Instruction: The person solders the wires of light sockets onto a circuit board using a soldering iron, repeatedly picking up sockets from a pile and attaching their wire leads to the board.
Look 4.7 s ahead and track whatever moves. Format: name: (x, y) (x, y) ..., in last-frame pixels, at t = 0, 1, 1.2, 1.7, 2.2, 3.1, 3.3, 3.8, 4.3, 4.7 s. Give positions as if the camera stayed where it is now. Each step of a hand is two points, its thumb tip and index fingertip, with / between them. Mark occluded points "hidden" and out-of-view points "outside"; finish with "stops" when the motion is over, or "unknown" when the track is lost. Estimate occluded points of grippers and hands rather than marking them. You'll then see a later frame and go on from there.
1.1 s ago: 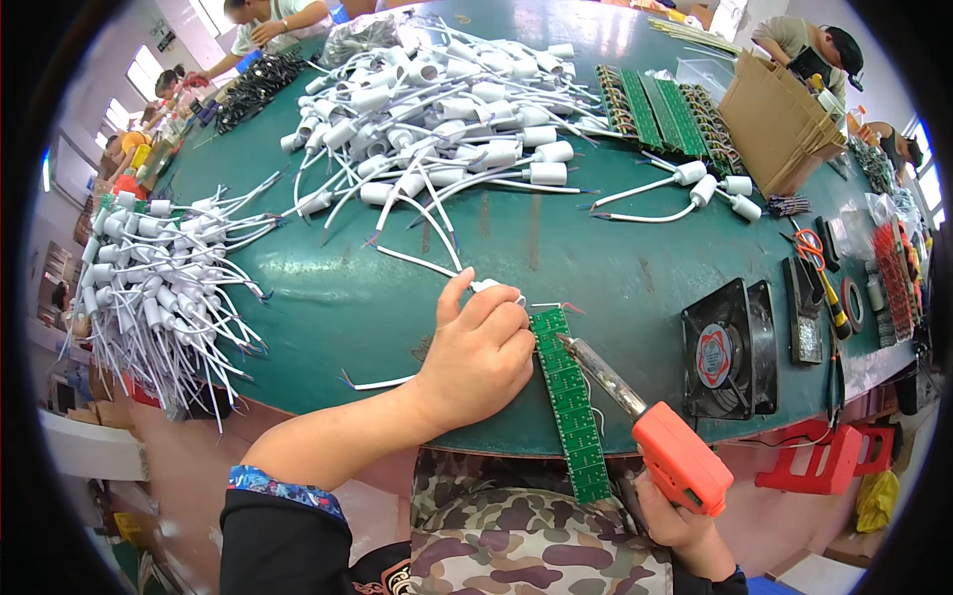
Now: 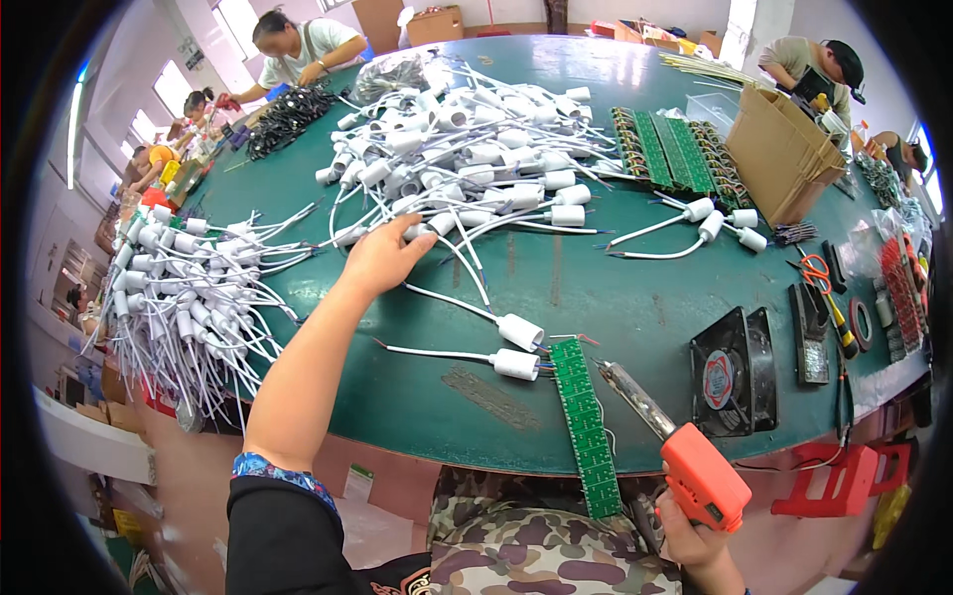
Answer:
orange soldering gun: (698, 470) (694, 479) (691, 479) (686, 478) (702, 477) (684, 482) (683, 482) (677, 472) (670, 472) (667, 472)
white wired light socket: (515, 364) (515, 364) (515, 364) (515, 364) (545, 361) (562, 329) stops
white wired light socket: (417, 232) (509, 404) (515, 399) (476, 376) (488, 377) (513, 379) (519, 379) (536, 370) stops
left hand: (428, 238)/(413, 225) (505, 412)/(523, 384) (515, 409)/(528, 384) (478, 375)/(481, 346) (496, 344)/(520, 323) (516, 379)/(520, 368) (524, 378)/(527, 370) (545, 386)/(554, 377) unknown
right hand: (667, 507)/(676, 470) (653, 516)/(663, 492) (648, 518)/(665, 489) (647, 512)/(674, 476) (658, 513)/(666, 498) (644, 520)/(660, 492) (644, 518)/(662, 488) (641, 509)/(668, 466) stops

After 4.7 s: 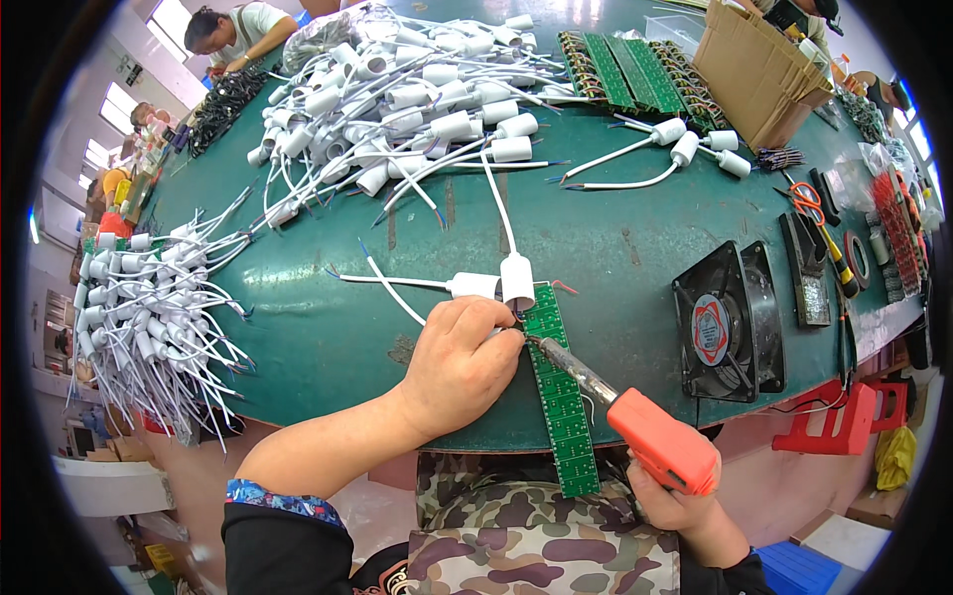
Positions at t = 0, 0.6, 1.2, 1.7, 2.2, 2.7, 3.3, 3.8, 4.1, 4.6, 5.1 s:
orange soldering gun: (657, 436) (656, 438) (670, 441) (668, 439) (664, 439) (657, 438) (662, 444) (681, 444) (691, 448) (706, 436) (711, 447)
white wired light socket: (487, 335) (488, 334) (488, 333) (490, 333) (489, 335) (490, 338) (491, 337) (492, 337) (488, 334) (513, 304) (498, 309)
left hand: (506, 350)/(514, 339) (506, 350)/(514, 339) (508, 349)/(513, 338) (511, 353)/(514, 342) (508, 353)/(514, 343) (505, 355)/(514, 343) (503, 355)/(515, 347) (504, 355)/(516, 345) (498, 361)/(510, 338) (486, 313)/(508, 289) (515, 153)/(519, 140)
right hand: (624, 476)/(653, 427) (626, 478)/(652, 427) (631, 480)/(664, 431) (632, 479)/(665, 428) (628, 479)/(661, 428) (624, 479)/(654, 429) (631, 480)/(657, 431) (638, 486)/(658, 449) (648, 487)/(661, 460) (670, 474)/(675, 438) (671, 480)/(680, 440)

